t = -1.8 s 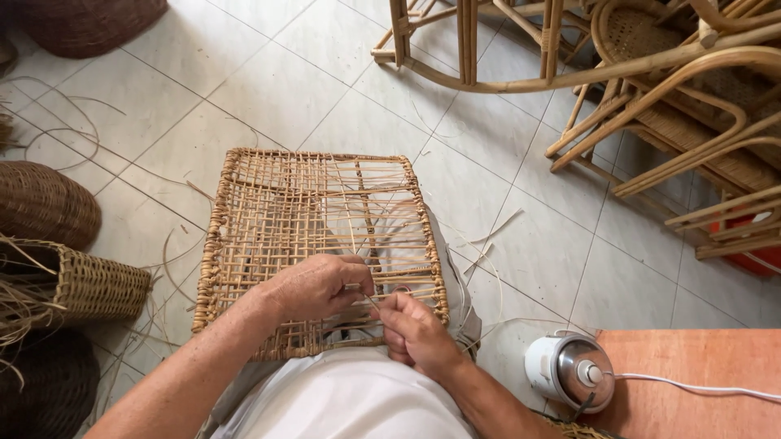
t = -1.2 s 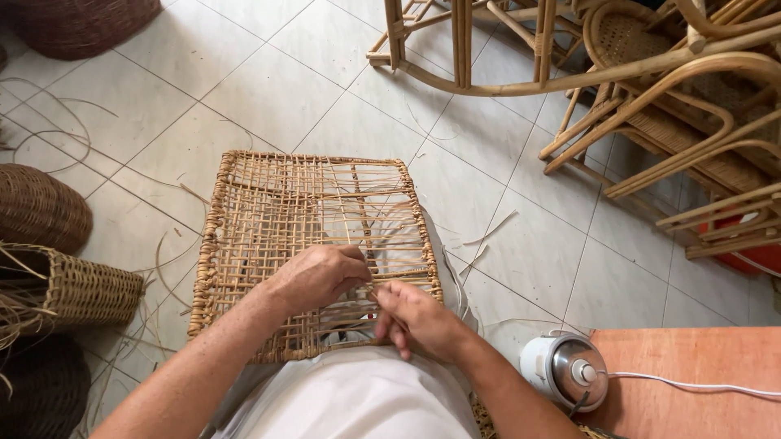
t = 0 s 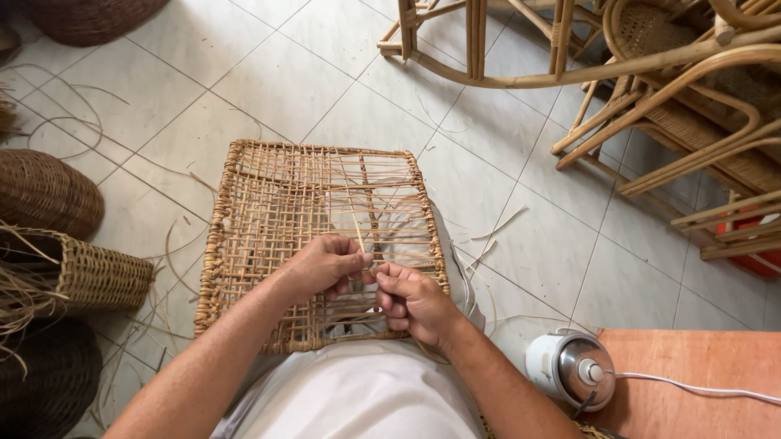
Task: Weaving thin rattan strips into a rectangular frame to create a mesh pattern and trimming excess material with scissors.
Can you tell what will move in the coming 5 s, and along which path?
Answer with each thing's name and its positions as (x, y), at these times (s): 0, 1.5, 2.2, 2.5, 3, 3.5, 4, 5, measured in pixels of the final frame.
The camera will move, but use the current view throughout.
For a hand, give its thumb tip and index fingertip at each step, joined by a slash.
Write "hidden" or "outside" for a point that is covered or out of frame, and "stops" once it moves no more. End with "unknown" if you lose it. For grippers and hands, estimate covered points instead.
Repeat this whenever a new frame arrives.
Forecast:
thin rattan strip: (369, 265) (372, 271) (375, 291) (374, 293) (367, 258) (363, 257) (367, 271) (379, 295)
left hand: (366, 259)/(357, 268) (367, 266)/(363, 272) (370, 279)/(372, 293) (370, 275)/(373, 285) (367, 260)/(365, 268) (365, 250)/(361, 263) (368, 262)/(364, 276) (374, 303)/(365, 301)
right hand: (380, 274)/(374, 275) (380, 278)/(371, 275) (381, 307)/(375, 309) (385, 317)/(376, 317) (376, 261)/(367, 275) (365, 266)/(361, 277) (370, 281)/(360, 292) (376, 310)/(394, 331)

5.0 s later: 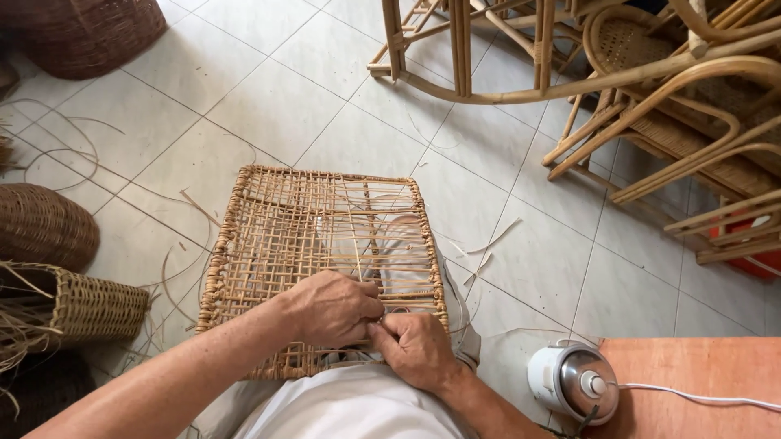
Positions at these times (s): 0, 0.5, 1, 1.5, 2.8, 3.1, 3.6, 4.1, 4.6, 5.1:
thin rattan strip: (376, 316) (375, 322) (371, 319) (366, 294) (383, 291) (388, 296) (392, 294) (392, 295) (393, 299) (371, 304)
left hand: (371, 325)/(363, 323) (362, 321)/(362, 322) (367, 318)/(359, 309) (356, 319)/(354, 316) (365, 277)/(387, 272) (382, 295)/(379, 296) (383, 298)/(382, 297) (385, 293)/(379, 300) (374, 280)/(386, 269) (365, 317)/(362, 315)
right hand: (373, 331)/(392, 352) (371, 344)/(390, 361) (384, 336)/(403, 358) (371, 295)/(373, 311) (395, 305)/(389, 306) (397, 307)/(394, 320) (402, 301)/(399, 311) (400, 301)/(396, 310) (402, 304)/(396, 311) (383, 317)/(372, 313)

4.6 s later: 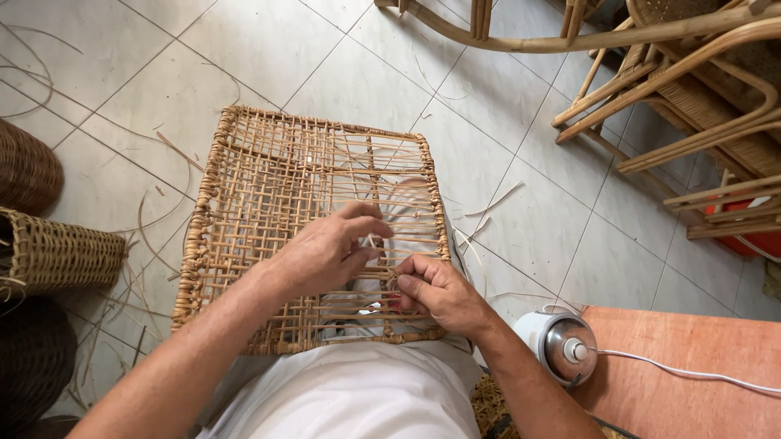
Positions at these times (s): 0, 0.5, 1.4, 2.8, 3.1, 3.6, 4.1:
thin rattan strip: (390, 274) (367, 279) (386, 275) (356, 279) (356, 276) (350, 276) (350, 272)
left hand: (372, 255)/(386, 242) (360, 293)/(356, 290) (357, 299)/(373, 280) (344, 285)/(340, 294) (341, 282)/(334, 295) (334, 285)/(342, 281) (333, 286)/(344, 281)
right hand: (400, 280)/(394, 287) (380, 293)/(367, 288) (403, 296)/(393, 293) (370, 297)/(365, 293) (369, 280)/(364, 276) (363, 282)/(358, 278) (357, 275)/(344, 277)

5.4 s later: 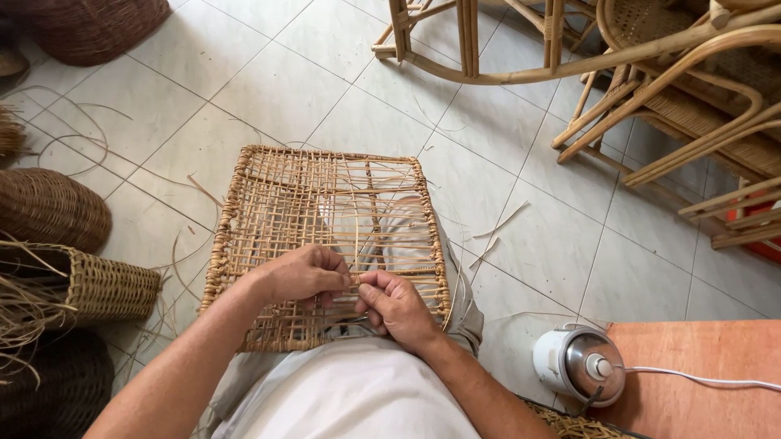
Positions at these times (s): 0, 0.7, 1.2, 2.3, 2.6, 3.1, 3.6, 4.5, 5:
thin rattan strip: (355, 280) (369, 291) (366, 292) (357, 284) (357, 284) (353, 283) (359, 284) (386, 270) (382, 274)
left hand: (343, 287)/(339, 292) (351, 292)/(363, 288) (351, 297)/(356, 294) (336, 295)/(350, 290) (338, 299)/(356, 290) (336, 297)/(349, 290) (347, 297)/(356, 291) (372, 290)/(382, 275) (369, 277)/(375, 270)
right hand: (362, 285)/(354, 284) (379, 304)/(370, 304) (373, 300)/(368, 304) (366, 291)/(362, 295) (360, 289)/(359, 300) (359, 286)/(354, 290) (358, 285)/(359, 293) (394, 279)/(388, 280) (387, 266)/(383, 271)

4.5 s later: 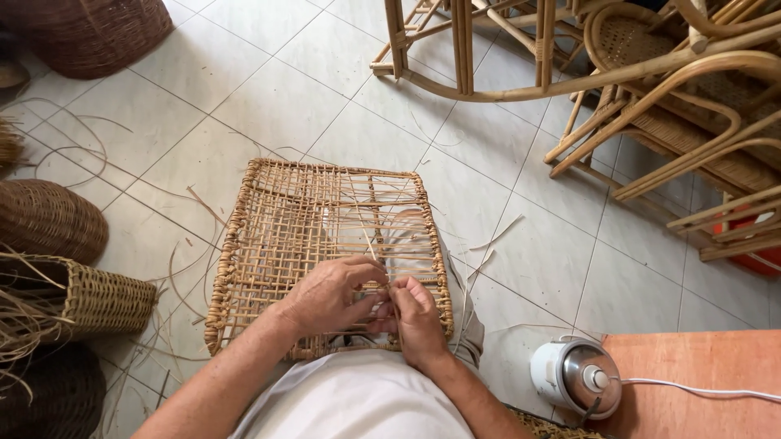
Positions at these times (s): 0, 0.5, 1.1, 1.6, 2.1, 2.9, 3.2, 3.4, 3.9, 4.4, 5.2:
thin rattan strip: (386, 279) (382, 283) (373, 285) (384, 274) (408, 297) (391, 282) (383, 281) (383, 285) (369, 287) (373, 290) (379, 280)
left hand: (372, 300)/(382, 285) (369, 287)/(375, 280) (364, 290)/(373, 285) (362, 293)/(357, 289) (364, 280)/(375, 266) (379, 286)/(398, 242) (375, 286)/(365, 255) (373, 287)/(380, 284) (367, 289)/(365, 291) (366, 295)/(367, 292) (371, 280)/(376, 282)
right hand: (393, 288)/(387, 289) (387, 276)/(383, 281) (382, 304)/(373, 292) (418, 259)/(414, 260) (434, 295)/(421, 291) (384, 294)/(385, 286) (384, 293)/(386, 288) (386, 295)/(388, 291) (405, 301)/(392, 286) (395, 294)/(377, 293) (398, 294)/(383, 289)

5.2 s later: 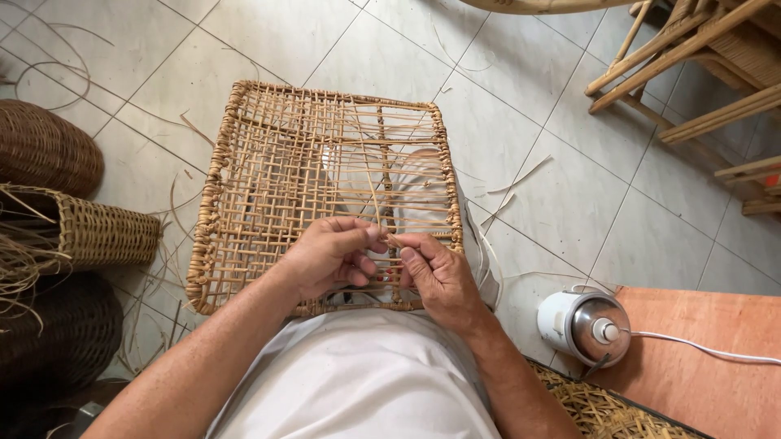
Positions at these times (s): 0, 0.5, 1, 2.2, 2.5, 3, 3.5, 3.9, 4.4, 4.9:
thin rattan strip: (382, 233) (384, 233) (388, 232) (395, 233) (394, 232) (399, 231) (409, 230) (414, 224) (411, 222) (409, 216)
left hand: (373, 232)/(379, 234) (380, 228)/(379, 231) (386, 225)/(384, 237) (389, 227)/(387, 236) (390, 226)/(387, 237) (385, 239)/(383, 242) (397, 237)/(401, 230) (399, 231)/(405, 230) (400, 229)/(398, 224) (400, 224)/(398, 219)
right hand: (402, 251)/(386, 244) (413, 258)/(396, 256) (412, 253)/(394, 250) (422, 243)/(406, 241) (424, 243)/(413, 241) (403, 231)/(400, 237) (410, 229)/(410, 237) (417, 225)/(416, 240) (417, 221)/(413, 233) (410, 218)/(400, 229)

